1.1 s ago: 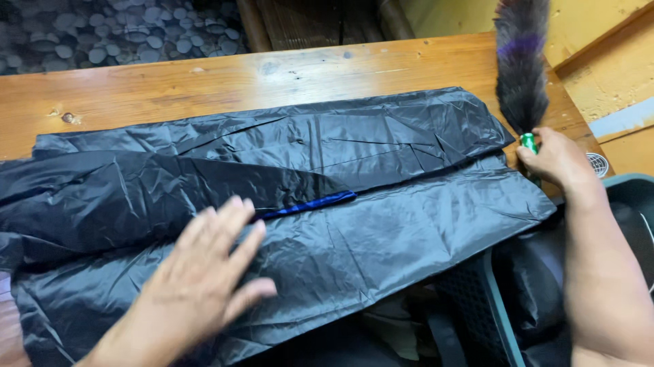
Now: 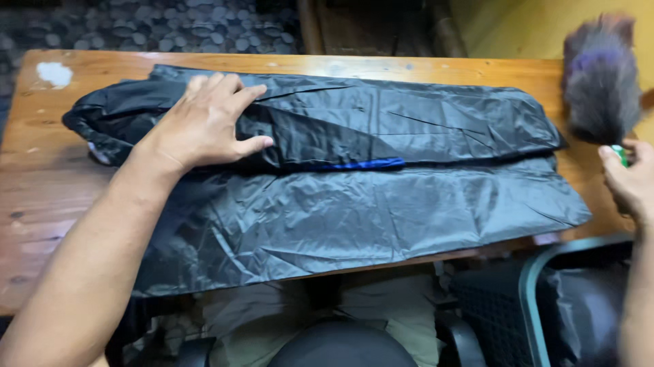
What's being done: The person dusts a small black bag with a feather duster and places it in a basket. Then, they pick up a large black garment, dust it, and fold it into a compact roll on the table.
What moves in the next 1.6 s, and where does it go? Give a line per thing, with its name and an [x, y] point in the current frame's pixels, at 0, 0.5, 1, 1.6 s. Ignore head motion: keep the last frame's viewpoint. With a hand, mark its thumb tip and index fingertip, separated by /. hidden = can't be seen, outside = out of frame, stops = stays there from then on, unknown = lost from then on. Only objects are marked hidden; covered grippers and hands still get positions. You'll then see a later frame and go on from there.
feather duster: [601, 92] [561, 86] [503, 53] hidden
left hand: [266, 144]/[262, 91] [201, 195]/[225, 212] [251, 237]/[237, 225] [197, 183]/[182, 166]
right hand: [603, 147]/[618, 142] [577, 168]/[573, 160] unknown

